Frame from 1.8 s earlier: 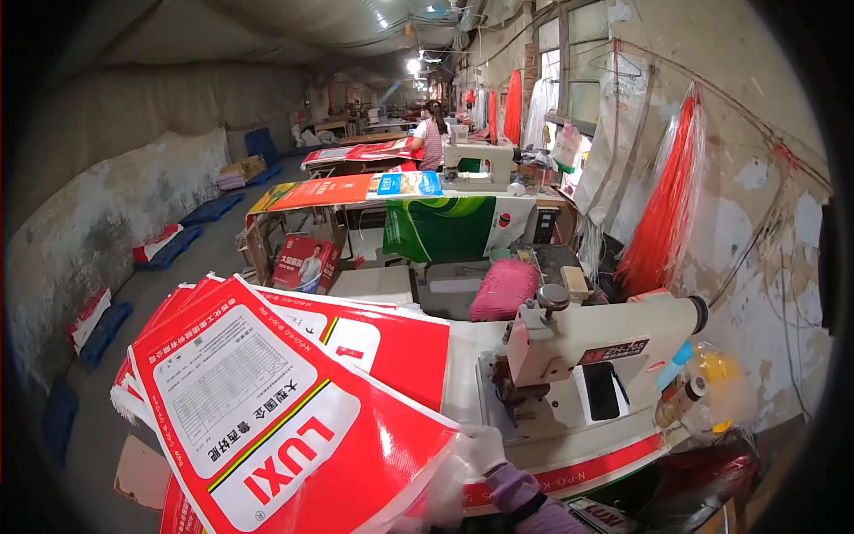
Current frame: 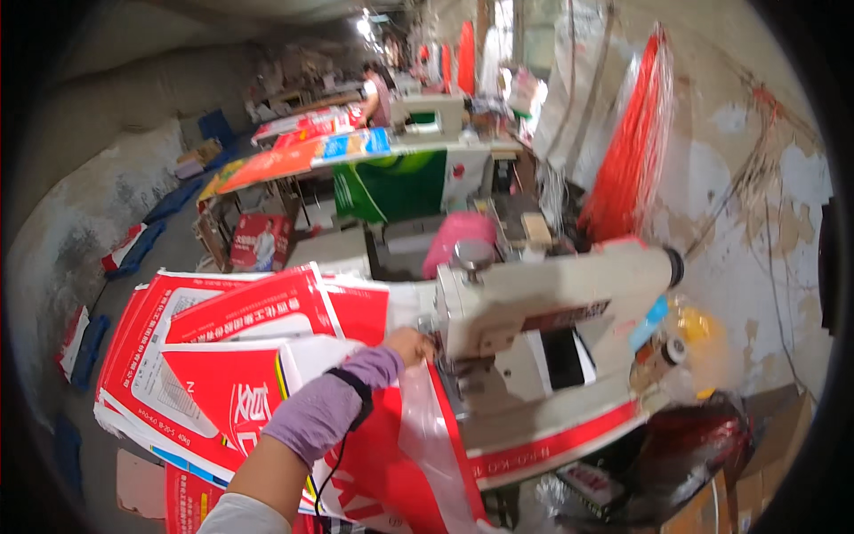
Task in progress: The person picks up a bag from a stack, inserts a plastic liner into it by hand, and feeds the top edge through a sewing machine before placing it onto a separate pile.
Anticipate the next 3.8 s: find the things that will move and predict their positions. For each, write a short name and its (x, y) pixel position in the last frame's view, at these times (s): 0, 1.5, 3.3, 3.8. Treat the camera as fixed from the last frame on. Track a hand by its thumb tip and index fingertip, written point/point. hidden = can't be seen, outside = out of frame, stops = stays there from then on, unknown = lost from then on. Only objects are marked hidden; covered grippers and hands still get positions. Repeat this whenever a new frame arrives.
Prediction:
red and white LUXI bag with plastic liner: (314, 407) (297, 386) (348, 318) (344, 385)
left hand: (419, 357)/(430, 359) (446, 368)/(448, 369) (343, 368)/(343, 353) (420, 523)/(431, 521)
right hand: outside outside (457, 424)/(454, 411) (427, 462)/(422, 445)

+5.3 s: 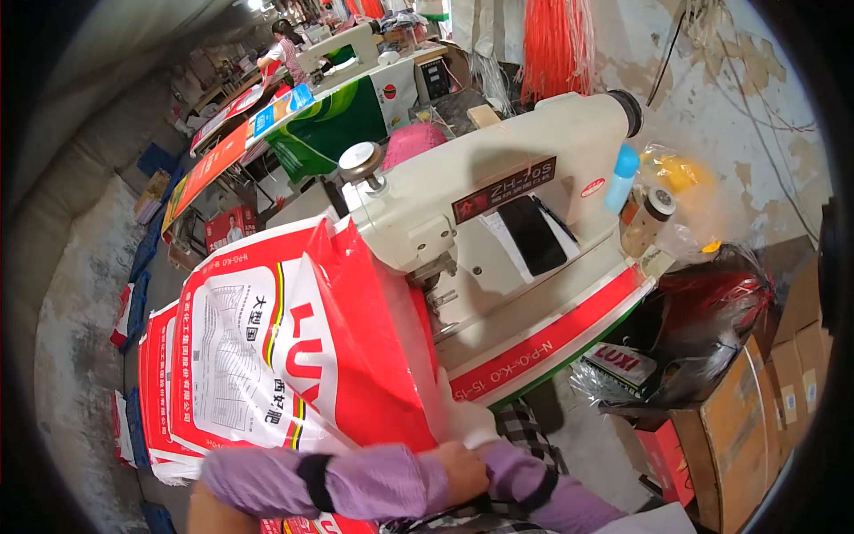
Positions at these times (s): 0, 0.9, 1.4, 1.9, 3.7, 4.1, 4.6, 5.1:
red and white LUXI bag with plastic liner: (307, 340) (309, 305) (277, 347) (250, 391) outside outside (213, 519) (213, 519)
red and white LUXI bag with plastic liner: (167, 387) (167, 387) (167, 387) (167, 387) (167, 387) (167, 387) (167, 387) (198, 381)
left hand: (464, 484)/(461, 483) (161, 282)/(159, 266) (271, 471)/(246, 426) (405, 331)/(413, 307) outside outside outside (407, 393)/(398, 389)
right hand: (443, 417)/(447, 371) (436, 410)/(426, 383) (410, 471)/(397, 460) (441, 456)/(459, 460) (350, 515)/(341, 512) (377, 470)/(373, 468) (430, 478)/(425, 474) (405, 473)/(402, 468)

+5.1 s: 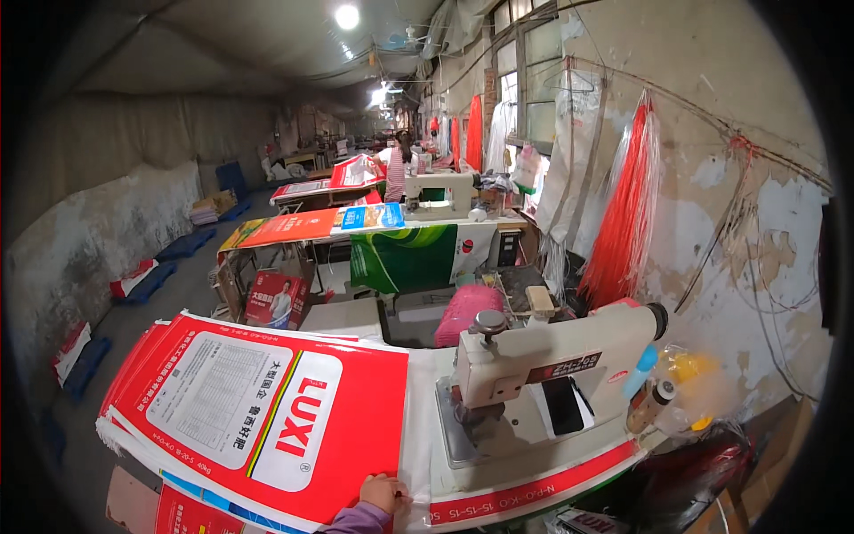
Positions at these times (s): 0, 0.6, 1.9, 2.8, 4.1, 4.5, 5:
red and white LUXI bag with plastic liner: (254, 407) (256, 401) (267, 428) (261, 458) (346, 476) (357, 395) (324, 416)
left hand: (414, 498)/(406, 493) (353, 475)/(356, 477) outside outside (439, 419)/(450, 423) (400, 464)/(404, 457) outside
right hand: outside (413, 488)/(418, 485) (360, 529)/(361, 520) (434, 457)/(434, 452) outside (463, 508)/(464, 486) (440, 502)/(431, 496)

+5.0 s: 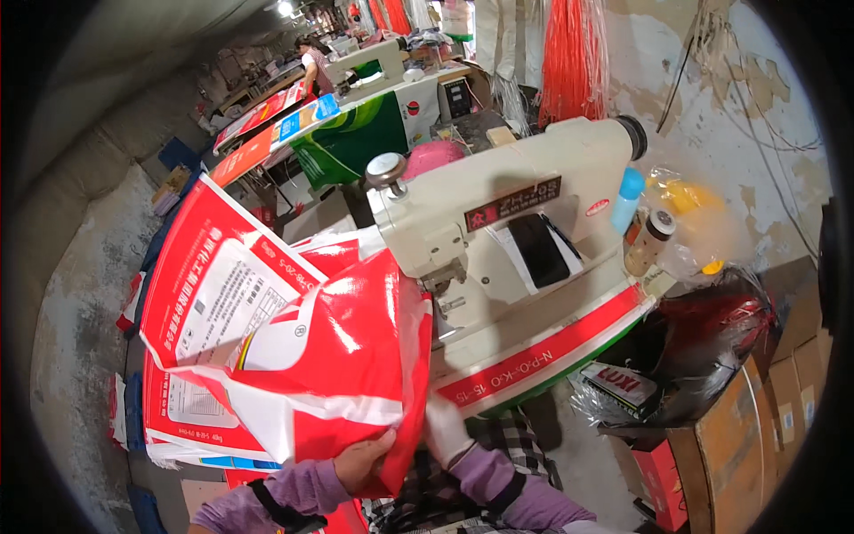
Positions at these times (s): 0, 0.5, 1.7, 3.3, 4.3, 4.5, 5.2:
red and white LUXI bag with plastic liner: (307, 334) (324, 347) (341, 315) (328, 318) (279, 367) (283, 382) (299, 388)
left hand: (402, 445)/(416, 446) (431, 448)/(426, 424) (368, 431)/(363, 415) (253, 298)/(263, 245) (498, 446)/(515, 406) (408, 333)/(407, 313) (430, 505)/(446, 483)
right hand: (422, 396)/(411, 391) (437, 451)/(446, 414) (437, 347)/(442, 315) (443, 357)/(445, 352) (416, 487)/(426, 476) (430, 471)/(451, 476) (470, 460)/(471, 457)

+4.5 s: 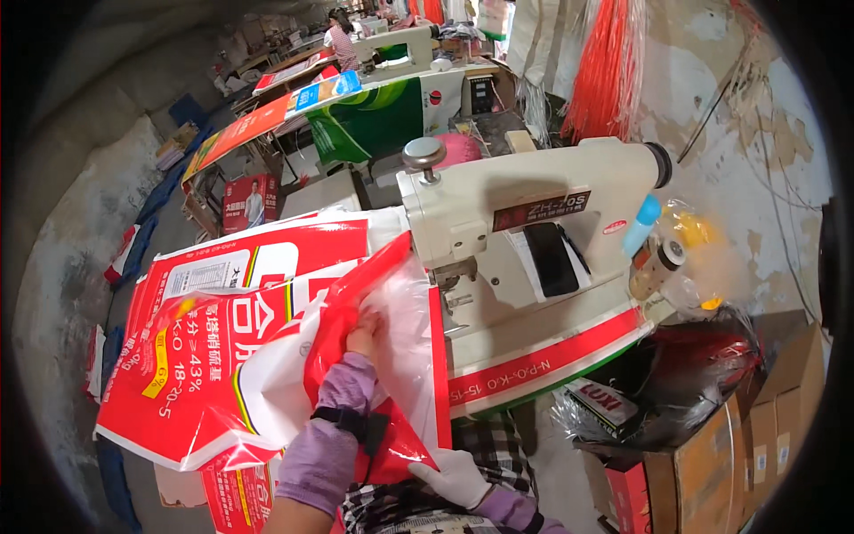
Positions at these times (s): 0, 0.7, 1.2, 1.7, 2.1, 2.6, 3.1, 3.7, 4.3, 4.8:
red and white LUXI bag with plastic liner: (267, 360) (287, 359) (268, 288) (234, 348) (207, 360) (173, 508) (241, 510) (212, 487) stops
red and white LUXI bag with plastic liner: (247, 264) (247, 264) (247, 264) (247, 264) (247, 264) (247, 264) (247, 264) (172, 353) (211, 342) (157, 346)
left hand: (397, 320)/(397, 300) (410, 503)/(429, 481) (227, 404)/(223, 375) (212, 453)/(223, 439) (281, 505)/(290, 504) unknown
right hand: (409, 466)/(428, 472) (449, 458)/(449, 455) (366, 402)/(374, 400) (311, 456)/(310, 450) (352, 401)/(345, 377) (312, 470)/(299, 464) (352, 433)/(352, 432) (351, 496)/(342, 488) (412, 355)/(416, 357) (361, 387)/(370, 372)

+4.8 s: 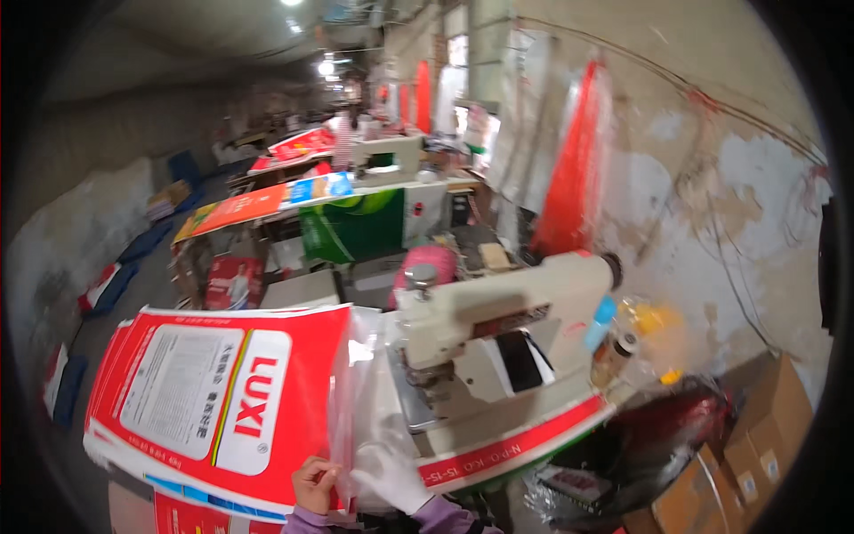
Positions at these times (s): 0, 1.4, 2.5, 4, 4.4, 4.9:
red and white LUXI bag with plastic liner: (220, 394) (225, 426) (219, 418) (301, 385) (300, 398) (299, 418)
left hand: (334, 469)/(336, 470) outside (150, 329)/(155, 320) (351, 503)/(346, 506) (399, 506)/(411, 488) (404, 532)/(408, 522)
right hand: (363, 464)/(371, 452) (377, 410)/(389, 403) (324, 519)/(322, 502) (393, 465)/(388, 454) (416, 468)/(410, 454) (435, 507)/(426, 497)

